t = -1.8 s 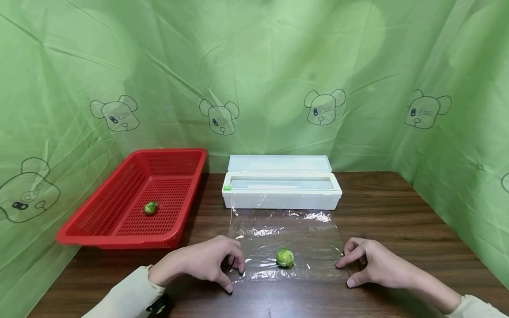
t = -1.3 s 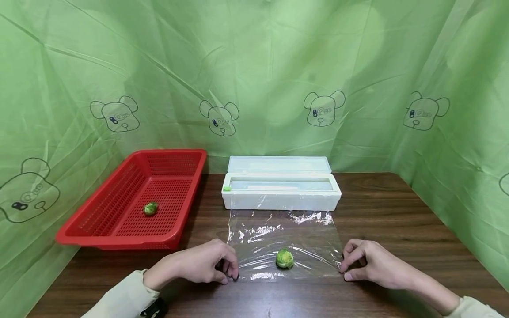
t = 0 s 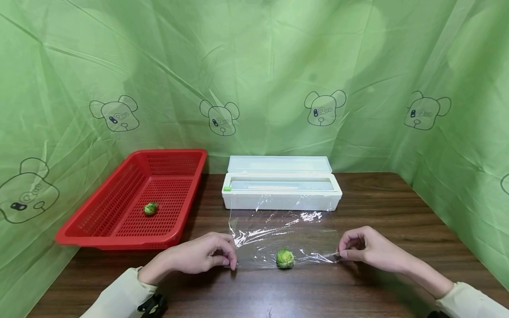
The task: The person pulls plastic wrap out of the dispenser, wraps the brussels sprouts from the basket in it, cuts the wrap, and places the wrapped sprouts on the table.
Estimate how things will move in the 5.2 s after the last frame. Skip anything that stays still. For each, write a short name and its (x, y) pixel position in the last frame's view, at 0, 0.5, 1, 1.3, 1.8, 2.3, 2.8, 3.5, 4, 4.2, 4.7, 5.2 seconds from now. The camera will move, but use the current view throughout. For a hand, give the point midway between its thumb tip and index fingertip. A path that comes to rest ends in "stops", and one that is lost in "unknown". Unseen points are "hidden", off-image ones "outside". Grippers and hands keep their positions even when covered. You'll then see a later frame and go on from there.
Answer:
left hand: (229, 270) (232, 267) (240, 272) (272, 280) (286, 265) (285, 260) stops
right hand: (342, 257) (341, 255) (339, 254) (340, 254) (340, 256) (323, 258) (295, 265) (289, 259) (288, 257) (287, 257) (286, 254) (286, 251)

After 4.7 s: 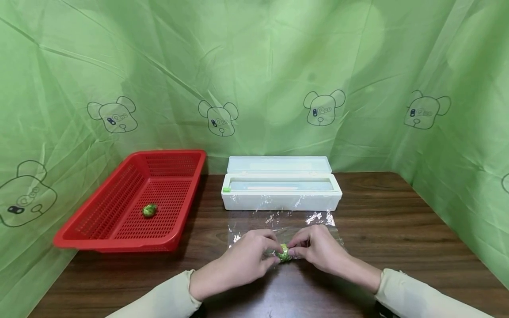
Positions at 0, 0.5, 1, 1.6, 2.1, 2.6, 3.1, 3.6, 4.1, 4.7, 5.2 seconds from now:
brussels sprout: (284, 253) (285, 252) (285, 249) (284, 247) (283, 244) (281, 243) (281, 240) (281, 237) (282, 235) (280, 232) (280, 229)
sheet of clear plastic wrap: (284, 231) (284, 230) (283, 227) (283, 225) (283, 223) (281, 223) (282, 221) (281, 220) stops
left hand: (281, 260) (284, 258) (283, 251) (282, 247) (281, 241) (280, 247) (280, 243) (280, 239) (280, 235) stops
right hand: (286, 255) (286, 252) (287, 246) (284, 249) (283, 247) (283, 244) (281, 240) (283, 233) (282, 237) (280, 234) (281, 231)

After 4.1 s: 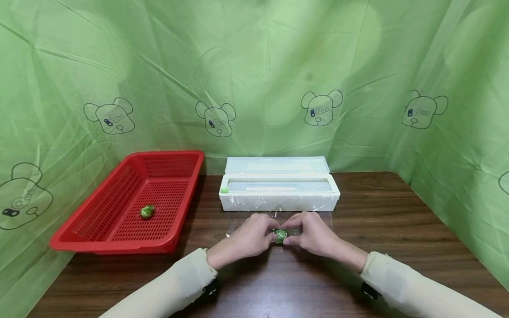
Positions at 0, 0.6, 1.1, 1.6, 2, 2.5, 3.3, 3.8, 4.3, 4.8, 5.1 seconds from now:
brussels sprout: (280, 236) (278, 232) (278, 230) (279, 226) (278, 224) (278, 222) stops
sheet of clear plastic wrap: (280, 220) (278, 218) (279, 218) (279, 216) (279, 215) (278, 214) (278, 213) (278, 213) (275, 217) (267, 220) (267, 220)
left hand: (278, 236) (275, 235) (276, 234) (277, 226) (276, 223) (272, 222) (274, 221) (274, 221) (265, 212) (220, 193) (224, 192)
right hand: (280, 238) (279, 235) (279, 232) (282, 231) (281, 226) (280, 223) (280, 221) (279, 221) (279, 217) (242, 194) (233, 189)

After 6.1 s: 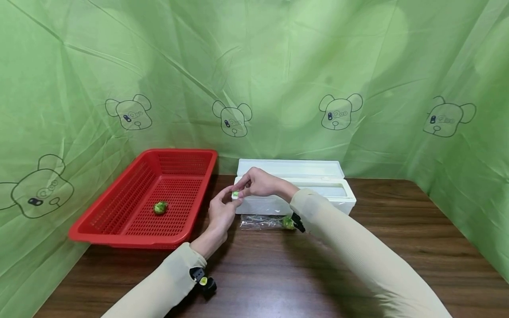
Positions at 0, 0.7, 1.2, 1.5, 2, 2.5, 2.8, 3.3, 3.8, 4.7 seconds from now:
green slide cutter of the wrap dispenser: (236, 193) (236, 194) (236, 195) (236, 196) (236, 196) (241, 197) (249, 196) (251, 197) (262, 197) (279, 198)
right hand: (234, 195) (233, 196) (234, 196) (234, 197) (233, 198) (239, 198) (247, 199) (250, 199) (260, 200) (278, 201)

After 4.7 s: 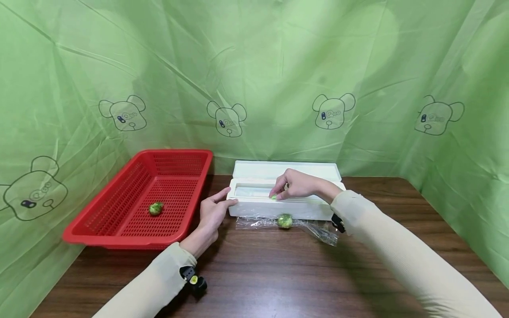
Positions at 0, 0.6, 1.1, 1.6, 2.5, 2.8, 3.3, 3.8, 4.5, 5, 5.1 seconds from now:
sheet of clear plastic wrap: (282, 222) (282, 222) (282, 222) (282, 222) (282, 222) (282, 222) (282, 222) (293, 221) stops
green slide cutter of the wrap dispenser: (274, 197) (292, 198) (317, 199) (338, 198) (343, 194) stops
left hand: (232, 195) (232, 195) (232, 195) (232, 195) (231, 194) (232, 194) (233, 196) (239, 202) (237, 206) stops
right hand: (273, 200) (291, 200) (315, 201) (337, 202) (343, 194) (343, 197) (338, 202) (339, 204) (341, 213) stops

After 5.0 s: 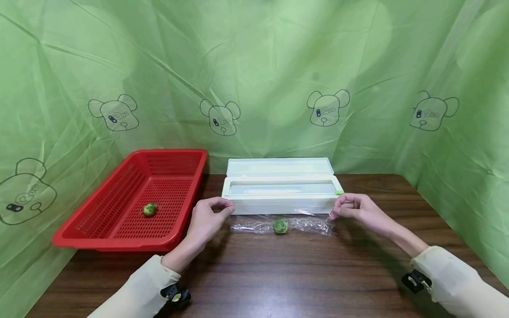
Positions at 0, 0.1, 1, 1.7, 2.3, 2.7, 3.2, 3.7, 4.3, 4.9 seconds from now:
sheet of clear plastic wrap: (282, 223) (282, 223) (282, 226) (283, 229) (283, 232) stops
left hand: (231, 208) (232, 209) (234, 212) (233, 217) (234, 224) (233, 230) (235, 230) (237, 228) (267, 234) (273, 237)
right hand: (336, 212) (336, 213) (334, 218) (337, 222) (337, 229) (338, 233) (335, 238) (333, 237) (308, 235) (293, 240)

